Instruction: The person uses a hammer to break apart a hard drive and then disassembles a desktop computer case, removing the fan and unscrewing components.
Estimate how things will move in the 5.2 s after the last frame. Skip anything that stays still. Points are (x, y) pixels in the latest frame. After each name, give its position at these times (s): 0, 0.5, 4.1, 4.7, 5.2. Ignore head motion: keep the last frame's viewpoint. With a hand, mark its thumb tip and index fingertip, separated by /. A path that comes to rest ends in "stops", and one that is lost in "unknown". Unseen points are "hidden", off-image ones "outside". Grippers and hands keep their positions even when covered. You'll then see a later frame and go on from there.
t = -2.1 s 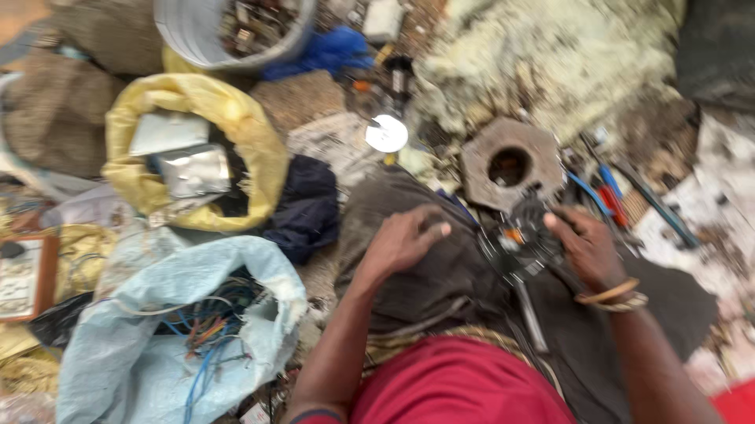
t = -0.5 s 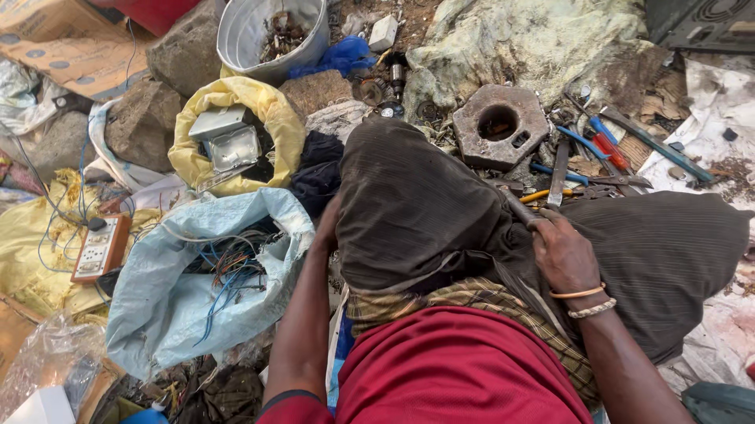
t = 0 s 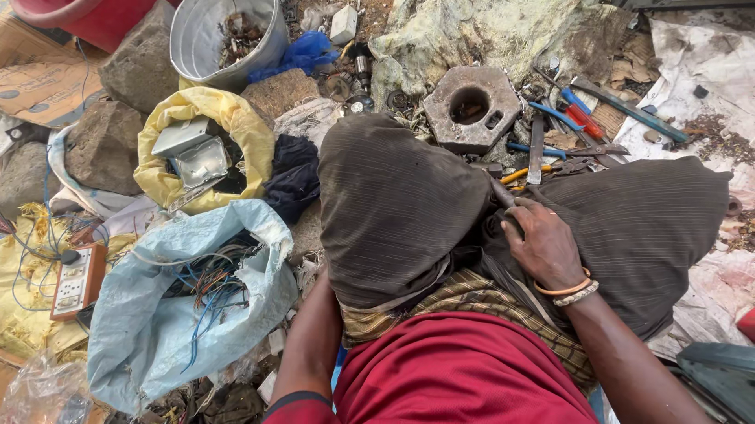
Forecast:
metal-handled hammer: (508, 203) (490, 197) (497, 212) stops
left hand: (358, 195)/(386, 199) (273, 146)/(290, 145) (449, 109)/(440, 85) outside unknown
right hand: (507, 226)/(513, 212) (483, 242)/(488, 227) outside (717, 127)/(730, 147) (710, 128)/(732, 129)

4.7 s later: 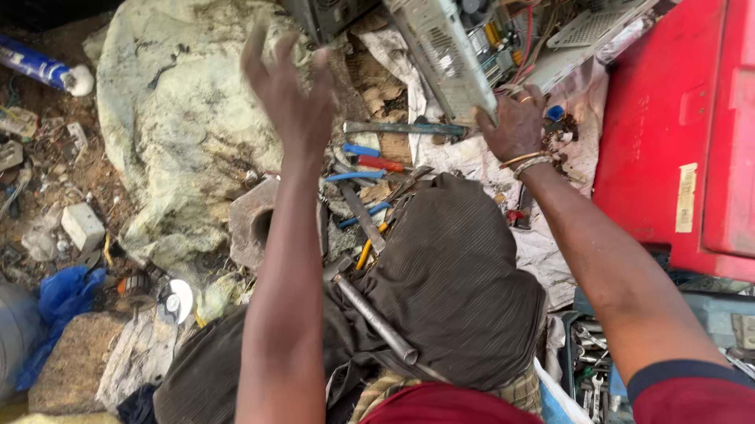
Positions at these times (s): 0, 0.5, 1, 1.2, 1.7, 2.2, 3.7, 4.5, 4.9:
open desktop computer case: (507, 41) (511, 34) (489, 53) (429, 92) (329, 106) (344, 105) (308, 175) (255, 187) (245, 227)
right hand: (475, 110)/(495, 114) (471, 117)/(485, 104) (481, 141)/(498, 128) (483, 157)/(490, 139) (350, 130)/(354, 91) (265, 122)/(285, 123) (333, 236)/(322, 223) (281, 259)/(271, 256) (245, 331)/(233, 311)

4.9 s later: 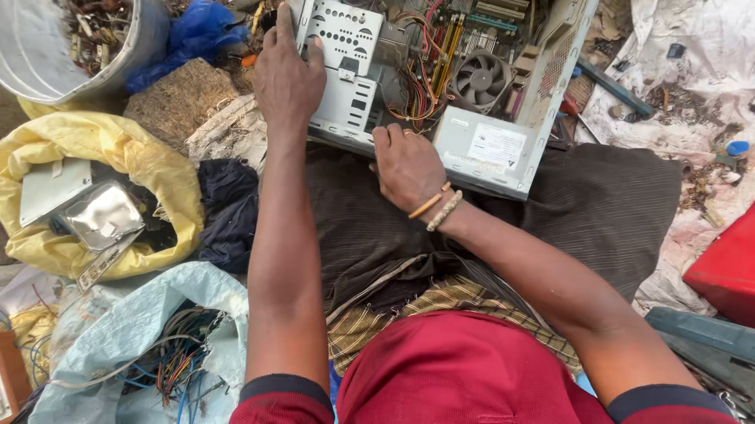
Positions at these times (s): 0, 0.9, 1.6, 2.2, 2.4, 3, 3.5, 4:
open desktop computer case: (442, 65) (447, 59) (449, 59) (452, 64) (453, 64) (450, 61) (430, 64) (426, 60)
multicolored power supply wires: (418, 77) (416, 78) (424, 74) (425, 80) (425, 82) (429, 73) (416, 114) (416, 114)
left hand: (314, 42)/(276, 4) (328, 55)/(276, 14) (329, 47)/(279, 6) (335, 49)/(285, 13) (334, 51)/(287, 14) (334, 47)/(281, 10) outside (454, 35)/(450, 25)
right hand: (378, 162)/(383, 135) (437, 62)/(441, 64) (468, 84)/(496, 66) (440, 74)/(453, 71) (443, 66)/(455, 61) (485, 50)/(494, 41) outside outside

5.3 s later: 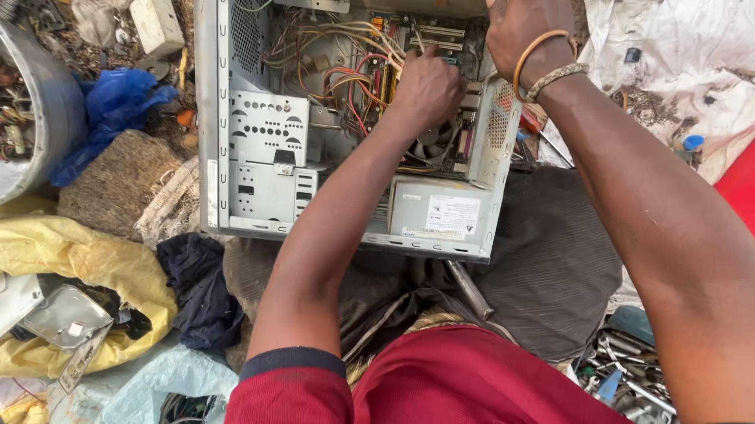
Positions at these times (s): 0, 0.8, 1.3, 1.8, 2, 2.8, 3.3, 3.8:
open desktop computer case: (360, 118) (364, 115) (359, 116) (357, 116) (355, 115) (356, 102) (358, 112) (354, 114)
bundle of white and red cables: (377, 49) (398, 40) (355, 49) (367, 50) (377, 63) (373, 75) (305, 37) (324, 54)
left hand: (464, 87)/(442, 90) (443, 35)/(403, 57) (422, 43)/(390, 28) (414, 36)/(377, 9) (402, 57)/(395, 59) (404, 64)/(391, 67) (310, 45)/(323, 12) (332, 61)/(325, 55)
right hand: outside outside (499, 4)/(496, 8) (490, 7)/(491, 20) (489, 9)/(491, 22) (481, 2)/(483, 7) (482, 29)/(489, 31) (484, 43)/(487, 42)

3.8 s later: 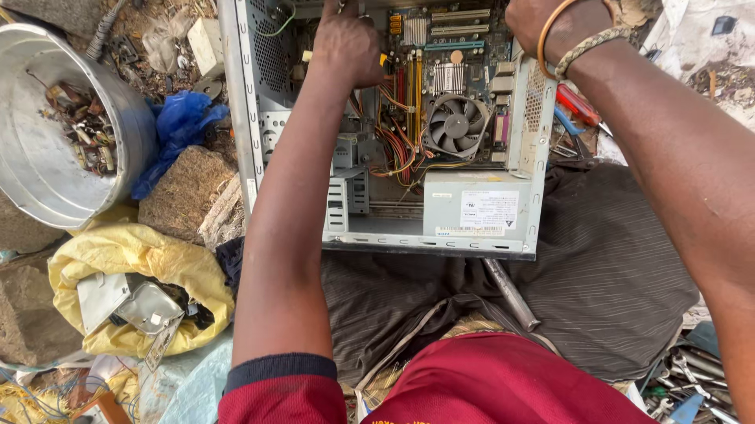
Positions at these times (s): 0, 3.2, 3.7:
open desktop computer case: (393, 115) (393, 127) (404, 129)
multicolored power supply wires: (398, 144) (377, 145) (378, 150)
bundle of white and red cables: (360, 59) (346, 87) (346, 87)
left hand: (369, 65)/(361, 59) (390, 187)/(396, 152) (400, 192)/(396, 184)
right hand: (532, 28)/(537, 26) (538, 27)/(555, 36) (540, 20)/(557, 30)

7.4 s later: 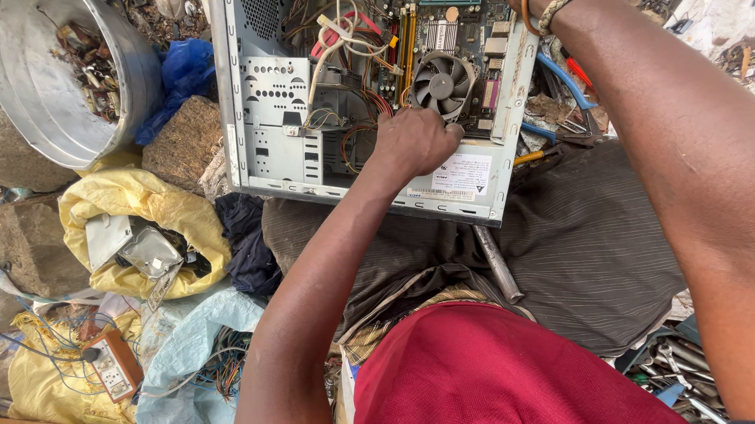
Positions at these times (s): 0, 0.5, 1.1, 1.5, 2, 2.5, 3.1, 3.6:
open desktop computer case: hidden hidden (374, 78) (388, 81) (396, 66) (390, 37) (391, 61) (389, 62)
left hand: (451, 127)/(431, 140) (445, 131)/(432, 135) (447, 124)/(437, 103) (355, 60)/(317, 25) (370, 49)/outside outside (476, 157)/(459, 116) (444, 225)/(411, 195)

